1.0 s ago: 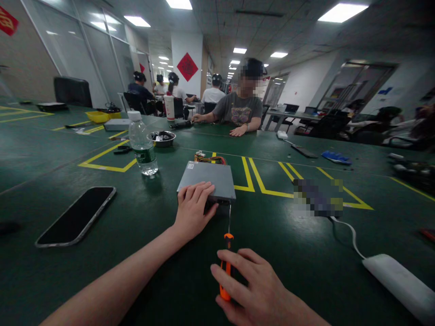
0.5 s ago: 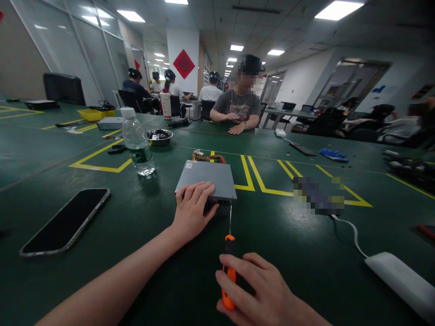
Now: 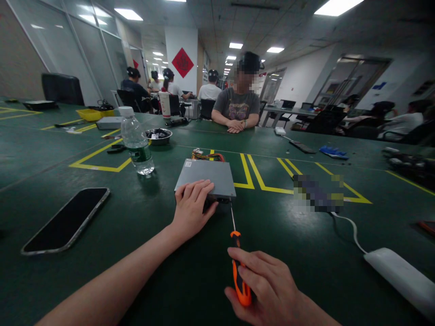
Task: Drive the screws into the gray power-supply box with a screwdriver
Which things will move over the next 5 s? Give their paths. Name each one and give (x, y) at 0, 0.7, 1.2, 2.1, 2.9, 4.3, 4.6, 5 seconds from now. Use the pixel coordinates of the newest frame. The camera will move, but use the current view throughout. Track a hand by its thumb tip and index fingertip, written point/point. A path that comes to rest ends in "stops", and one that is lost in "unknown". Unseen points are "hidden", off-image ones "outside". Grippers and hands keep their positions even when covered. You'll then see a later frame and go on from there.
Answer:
orange and black screwdriver: (237, 249) (246, 249) (241, 252) (226, 246) (219, 249) (226, 247) (220, 248) (221, 248)
right hand: (236, 286)/(236, 275) (249, 283)/(247, 268) (248, 294)/(245, 277) (230, 287)/(226, 268) (216, 296)/(216, 283) (225, 296)/(225, 281) (222, 299)/(213, 281) (225, 298)/(214, 275)

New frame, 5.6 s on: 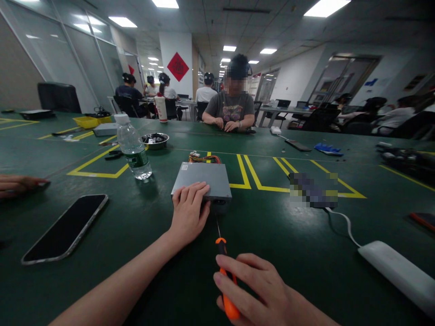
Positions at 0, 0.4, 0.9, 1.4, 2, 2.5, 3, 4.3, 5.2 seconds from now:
orange and black screwdriver: (224, 257) (242, 248) (240, 244) (239, 248) (235, 249) (233, 249) (235, 249) (228, 249) (232, 249)
right hand: (230, 296)/(217, 282) (250, 285)/(237, 269) (249, 279)/(235, 263) (240, 296)/(237, 271) (230, 306)/(233, 273) (228, 303)/(233, 272) (229, 305)/(233, 269) (226, 302)/(216, 274) (234, 296)/(232, 271)

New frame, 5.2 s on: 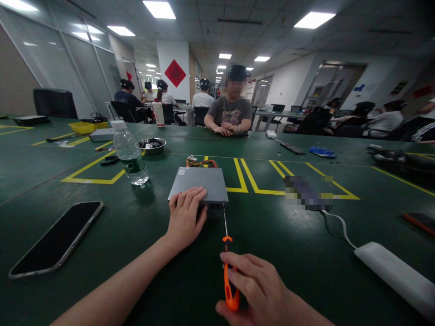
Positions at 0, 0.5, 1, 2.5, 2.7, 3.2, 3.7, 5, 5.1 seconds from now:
orange and black screwdriver: (228, 254) (218, 256) (216, 255) (217, 253) (216, 252) (214, 254) (212, 253) (220, 251) (217, 252)
right hand: (230, 304)/(228, 277) (222, 316)/(217, 281) (213, 309)/(207, 283) (209, 316)/(215, 275) (216, 300)/(207, 271) (209, 316)/(202, 275) (206, 320)/(202, 274) (216, 305)/(215, 273) outside/(213, 273)

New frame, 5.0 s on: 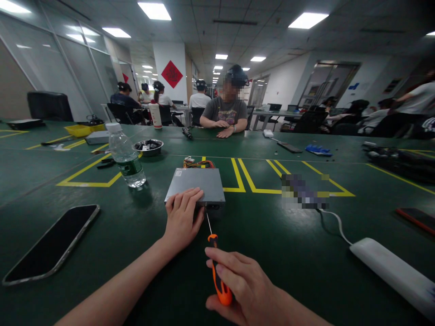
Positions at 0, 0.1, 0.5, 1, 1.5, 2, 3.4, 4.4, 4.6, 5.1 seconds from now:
orange and black screwdriver: (215, 252) (213, 252) (213, 253) (213, 252) (213, 252) (208, 253) (209, 252) (213, 256) (228, 260) (233, 250)
right hand: (212, 306)/(211, 273) outside/(209, 273) (201, 317)/(207, 278) (208, 317)/(209, 277) (215, 313)/(209, 278) (212, 308)/(202, 279) (209, 305)/(202, 282) (212, 313)/(210, 281) (237, 299)/(225, 283) (237, 290)/(230, 269)

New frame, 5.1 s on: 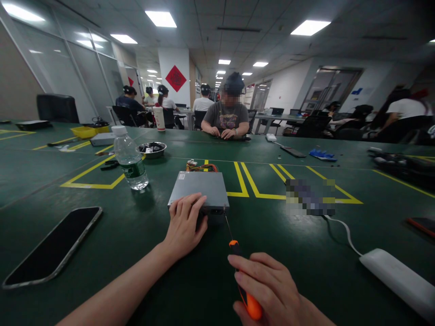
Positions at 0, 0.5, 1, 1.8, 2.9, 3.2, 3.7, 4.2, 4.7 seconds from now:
orange and black screwdriver: (239, 260) (241, 258) (242, 259) (237, 261) (234, 259) (232, 262) (230, 262) stops
left hand: (203, 216)/(206, 198) (205, 222)/(214, 215) (204, 222)/(211, 217) (207, 214)/(205, 199) stops
right hand: (244, 304)/(235, 280) (246, 301)/(237, 277) (248, 304)/(239, 279) (239, 307)/(233, 287) (241, 324)/(229, 280) (232, 319)/(231, 296) (227, 323)/(230, 297) (227, 320)/(231, 298) (223, 320)/(225, 298)

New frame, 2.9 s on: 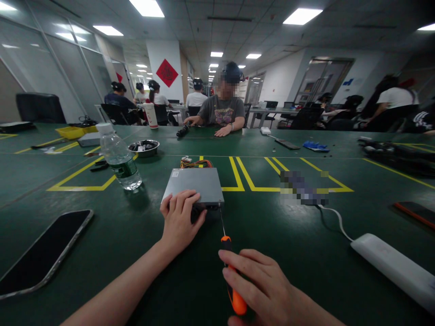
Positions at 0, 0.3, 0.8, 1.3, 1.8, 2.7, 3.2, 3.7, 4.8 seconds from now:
orange and black screwdriver: (228, 254) (227, 257) (225, 257) (224, 258) stops
right hand: (236, 319)/(224, 275) (227, 314)/(227, 291) (222, 318)/(225, 292) (222, 316)/(226, 293) (218, 315)/(221, 293) (220, 320)/(224, 292) (220, 320)/(224, 293) (216, 324)/(218, 291) (214, 318)/(209, 284)

